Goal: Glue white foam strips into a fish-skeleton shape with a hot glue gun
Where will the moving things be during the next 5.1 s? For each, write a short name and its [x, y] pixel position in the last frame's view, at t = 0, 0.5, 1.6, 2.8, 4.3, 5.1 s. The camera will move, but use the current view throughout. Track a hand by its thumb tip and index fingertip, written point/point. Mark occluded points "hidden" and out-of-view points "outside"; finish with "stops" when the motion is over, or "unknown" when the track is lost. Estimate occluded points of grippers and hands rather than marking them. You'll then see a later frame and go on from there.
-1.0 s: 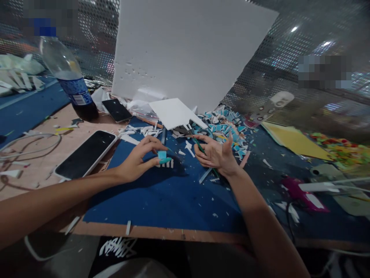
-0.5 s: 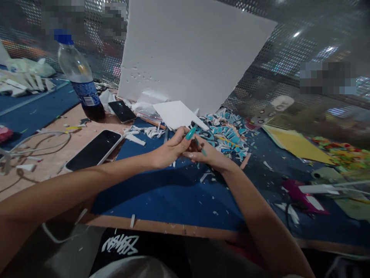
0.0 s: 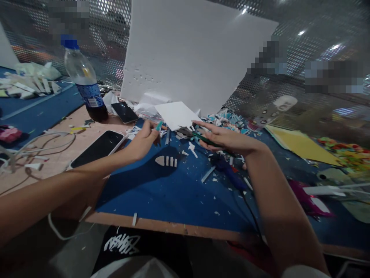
small blue-and-white foam square: hidden hidden hidden [162, 149] [165, 156] [165, 154]
green craft knife: [205, 140] [202, 128] [209, 133] [188, 147] [178, 157] [184, 149]
left hand: [159, 127]/[156, 131] [170, 119]/[174, 125] [138, 107]/[134, 116] [164, 153]/[164, 145] [164, 159]/[164, 157] [162, 156]/[165, 151]
right hand: [201, 134]/[194, 123] [216, 102]/[185, 121] [207, 125]/[201, 128] [191, 152]/[182, 143] [182, 159]/[176, 156] [188, 152]/[181, 149]

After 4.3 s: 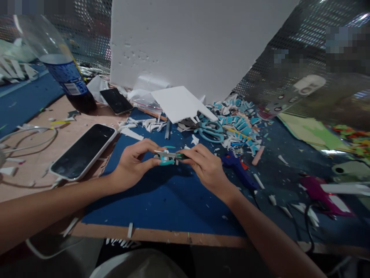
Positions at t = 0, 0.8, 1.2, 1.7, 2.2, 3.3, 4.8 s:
small blue-and-white foam square: [164, 156] [164, 152] [163, 148] [170, 160] [169, 160] [165, 155] [162, 158]
green craft knife: [180, 156] [187, 145] [201, 133] [189, 154] [187, 155] [184, 156] [203, 153]
left hand: [162, 160]/[163, 157] [160, 155]/[163, 149] [160, 152]/[165, 141] [166, 161]/[174, 151] [169, 165]/[170, 142] [165, 160]/[167, 148] [165, 164]/[163, 152]
right hand: [185, 158]/[177, 154] [192, 149]/[183, 146] [200, 141]/[191, 145] [177, 163]/[175, 157] [176, 163]/[176, 163] [186, 155]/[183, 166] [233, 174]/[242, 165]

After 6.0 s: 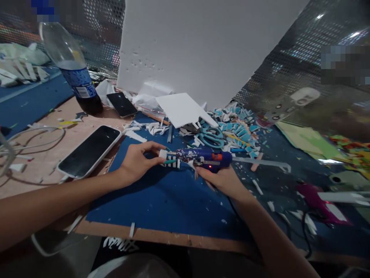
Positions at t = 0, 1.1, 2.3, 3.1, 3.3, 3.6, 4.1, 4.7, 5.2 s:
blue hot glue gun: [209, 159] [205, 159] [205, 161] [224, 167] stops
thin white foam offcut: hidden [177, 177] [177, 177] [177, 177] [177, 177] [177, 177] [182, 178] [196, 148] hidden

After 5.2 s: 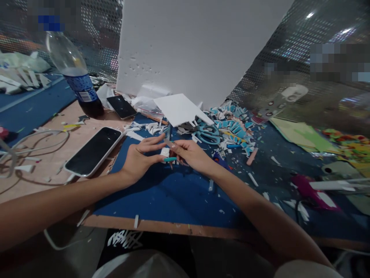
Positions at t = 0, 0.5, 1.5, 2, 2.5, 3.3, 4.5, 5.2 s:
small blue-and-white foam square: [165, 152] [170, 151] [183, 153] [178, 157] [177, 157] [177, 157] [175, 160] [175, 160]
white foam fish skeleton: [170, 161] [170, 161] [164, 161] [160, 160] stops
left hand: [168, 157]/[167, 144] [168, 159]/[163, 137] [158, 163]/[158, 143] [160, 166]/[160, 143] [164, 169]/[168, 142] [164, 169]/[169, 145] [162, 165]/[167, 144] [163, 168]/[167, 146]
right hand: [167, 143]/[173, 157] [171, 143]/[176, 154] [183, 147]/[189, 157] [178, 150]/[184, 160] [178, 151]/[180, 158] [184, 165]/[181, 155] [182, 169]/[187, 167] [182, 172]/[186, 170]

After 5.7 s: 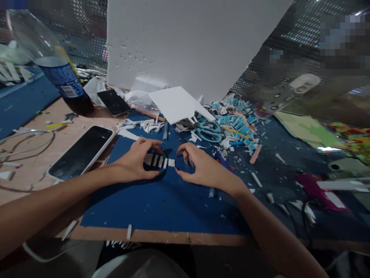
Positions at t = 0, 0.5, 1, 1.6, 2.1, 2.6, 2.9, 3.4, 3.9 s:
right hand: [179, 171]/[179, 157] [177, 171]/[176, 159] [178, 172]/[177, 158] [182, 169]/[185, 172] [184, 167]/[188, 173] [189, 167]/[194, 170] [198, 161]/[200, 164] [178, 193]/[183, 155] [157, 196]/[182, 157]

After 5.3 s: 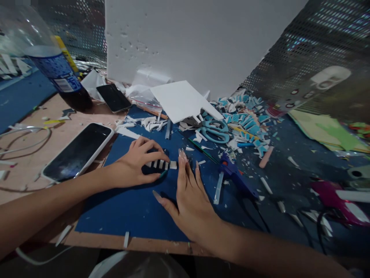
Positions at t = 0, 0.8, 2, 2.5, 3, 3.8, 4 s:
left hand: [160, 171]/[168, 162] [158, 173]/[165, 153] [159, 173]/[163, 151] [160, 173]/[163, 151] [160, 173]/[163, 151] [160, 172]/[163, 150] [156, 157]/[158, 144]
right hand: [158, 194]/[183, 155] [174, 181]/[186, 149] [175, 173]/[181, 151] [175, 173]/[181, 152] [175, 173]/[179, 153] [175, 175]/[179, 155] [173, 179]/[177, 157]

